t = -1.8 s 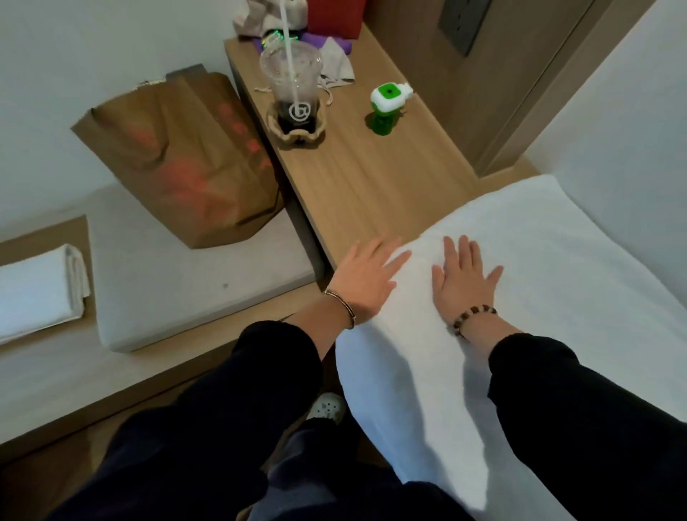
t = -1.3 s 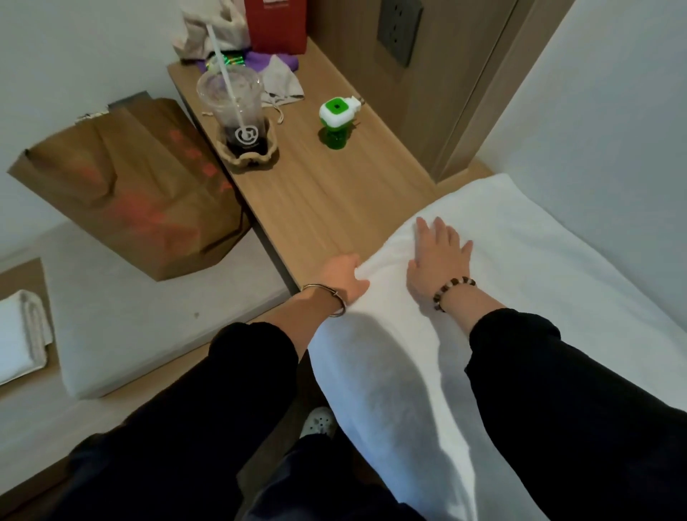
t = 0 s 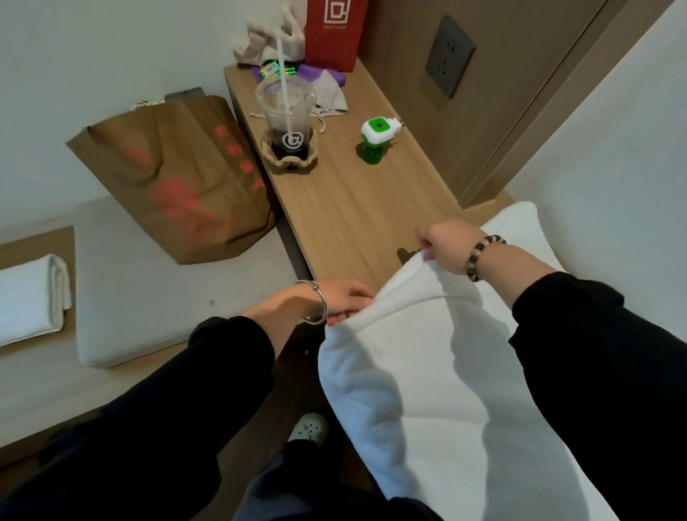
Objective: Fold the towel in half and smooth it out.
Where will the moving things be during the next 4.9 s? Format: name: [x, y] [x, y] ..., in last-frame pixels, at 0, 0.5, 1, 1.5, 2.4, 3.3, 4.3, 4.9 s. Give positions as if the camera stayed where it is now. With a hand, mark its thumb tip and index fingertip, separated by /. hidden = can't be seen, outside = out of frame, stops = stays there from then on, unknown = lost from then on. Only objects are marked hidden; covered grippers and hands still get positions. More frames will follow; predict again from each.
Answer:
large white towel: [467, 371] [471, 357] [465, 349] [465, 340] [435, 336] [441, 338] [438, 338] [481, 347]
left hand: [372, 302]/[377, 304] [352, 246]/[345, 261] [342, 258]/[338, 268] [348, 261]/[344, 266] [310, 298]/[305, 307] [312, 304]/[316, 308] [294, 274]/[295, 269] [420, 278]/[416, 243]
right hand: [425, 248]/[430, 250] [432, 231]/[430, 231] [456, 258]/[454, 227] [422, 234]/[417, 225] [397, 243]/[405, 240] [397, 243]/[405, 239] [408, 241]/[417, 235] [452, 250]/[460, 228]

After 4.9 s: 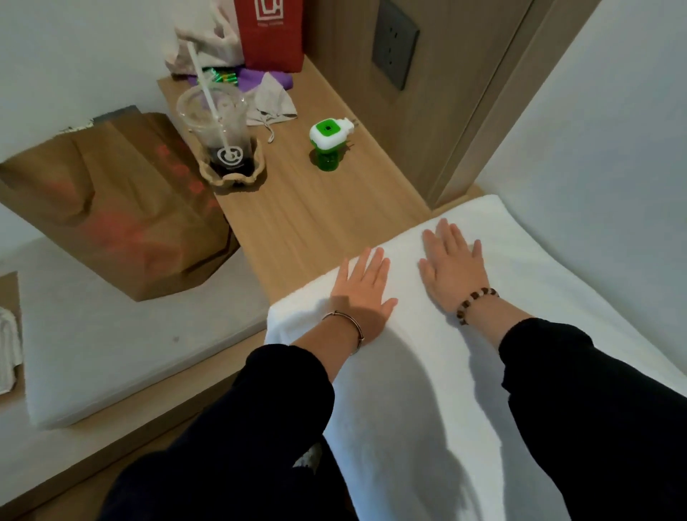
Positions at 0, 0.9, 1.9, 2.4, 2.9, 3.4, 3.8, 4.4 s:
large white towel: [467, 365] [494, 391] [488, 390] [457, 374] [457, 411] outside outside outside
left hand: [393, 294]/[385, 254] [410, 290]/[418, 254] [334, 287]/[320, 280] [320, 308]/[301, 302] [280, 353]/[281, 340] [469, 516]/[440, 473] outside [484, 512]/[484, 491]
right hand: [425, 259]/[432, 231] [499, 314]/[519, 290] [414, 315]/[434, 259] [368, 265]/[370, 266] [392, 270]/[398, 262] [671, 341]/[639, 309] outside outside

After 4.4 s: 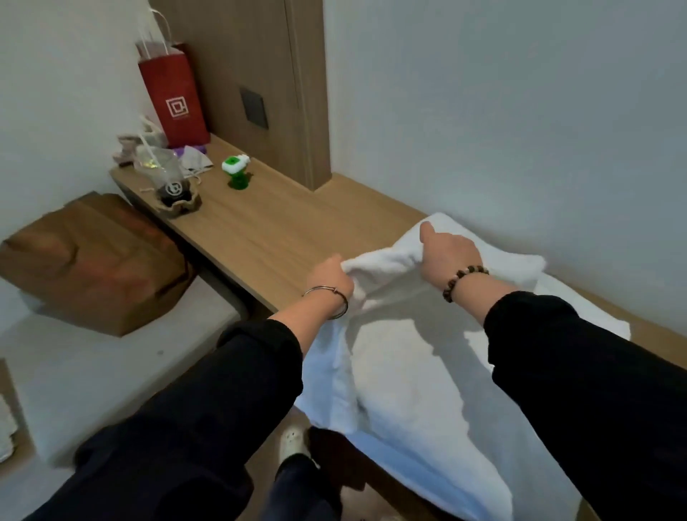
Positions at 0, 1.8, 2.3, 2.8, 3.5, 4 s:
large white towel: [440, 365] [252, 48] [352, 206] [409, 207] [290, 197] [74, 291]

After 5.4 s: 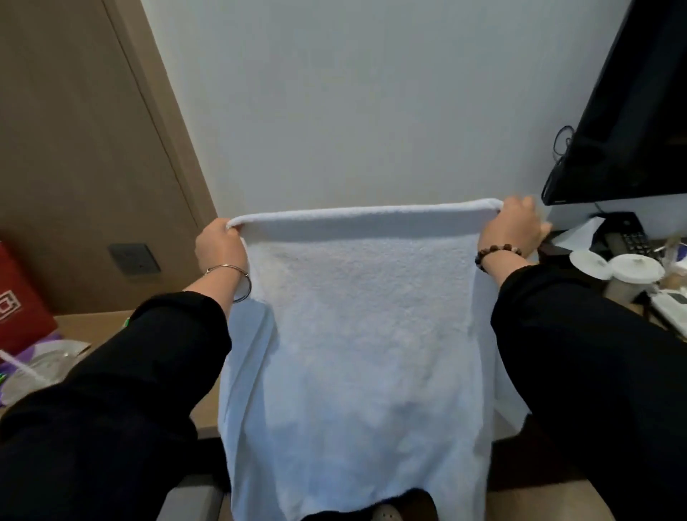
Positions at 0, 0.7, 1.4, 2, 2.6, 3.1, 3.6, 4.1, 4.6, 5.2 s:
large white towel: [367, 354] [375, 304] [374, 329] [370, 335] [375, 327] [381, 325] [383, 321] [388, 318] [406, 316] [408, 320]
left hand: [224, 229]/[232, 227] [291, 246]/[297, 238] [304, 304]/[292, 294] [372, 300]/[368, 286] [426, 296]/[417, 283] [424, 301]/[422, 285] [434, 316]/[429, 301] [440, 323]/[439, 306] [476, 340]/[478, 320] [475, 341]/[477, 320]
right hand: [516, 217]/[508, 210] [437, 221]/[436, 219] [363, 311]/[368, 310] [404, 286]/[405, 282] [478, 277]/[481, 278] [493, 274]/[507, 271] [510, 317]/[515, 330] [542, 312]/[551, 330] [584, 336]/[595, 355] [533, 341]/[552, 330]

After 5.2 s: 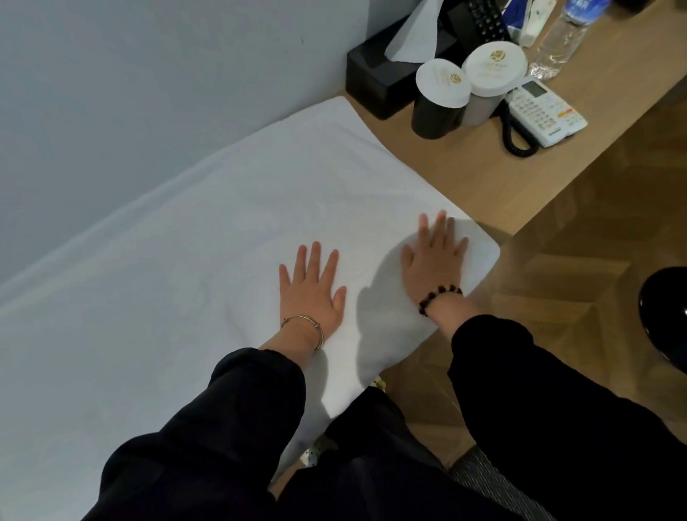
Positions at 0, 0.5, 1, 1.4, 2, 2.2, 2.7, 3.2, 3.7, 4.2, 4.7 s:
large white towel: [236, 306] [224, 320] [237, 311] [221, 302] [224, 323] [223, 333] [167, 298] [151, 355] [223, 373] [213, 371] [229, 359]
left hand: [338, 285]/[330, 248] [268, 299]/[257, 266] [164, 294]/[146, 268] [84, 271]/[77, 250] [56, 295]/[61, 284] outside outside outside [33, 502]/[42, 481] [241, 300]/[215, 256] [295, 287]/[267, 251]
right hand: [405, 246]/[421, 216] [326, 297]/[322, 262] [272, 242]/[270, 209] [211, 175]/[191, 156] [240, 183]/[238, 187] [262, 159]/[264, 165] [197, 9]/outside [210, 8]/outside [322, 259]/[317, 257] [311, 197]/[314, 177] [368, 155]/[376, 162]

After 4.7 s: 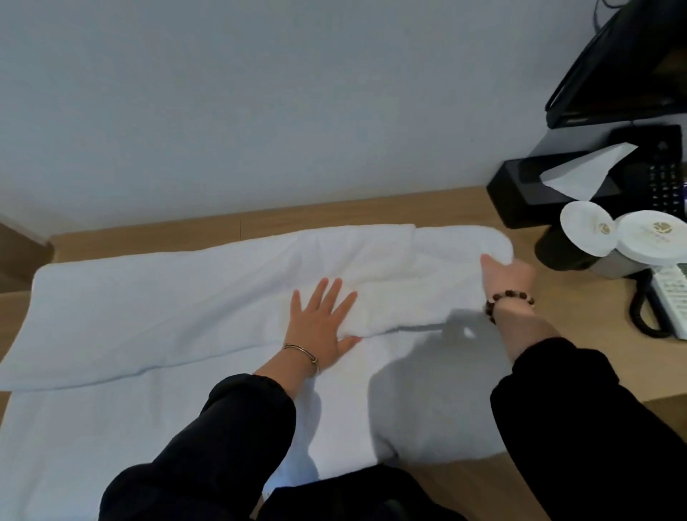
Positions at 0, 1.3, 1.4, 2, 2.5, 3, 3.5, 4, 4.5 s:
large white towel: [274, 360] [292, 340] [303, 347] [313, 348] [306, 352] [322, 349] [311, 313] [305, 313] [280, 363]
left hand: [357, 332]/[351, 289] [330, 322]/[341, 303] [310, 335]/[323, 311] [184, 341]/[197, 339] [145, 350]/[134, 354] [265, 385]/[238, 343] [244, 313]/[234, 281] [171, 311]/[184, 288] [105, 428]/[145, 406]
right hand: [483, 256]/[487, 265] [409, 266]/[412, 239] [395, 299]/[398, 270] [399, 298]/[396, 302] [423, 276]/[416, 276] [364, 336]/[368, 300] [342, 287]/[350, 254] [373, 285]/[364, 257] [395, 370]/[375, 354]

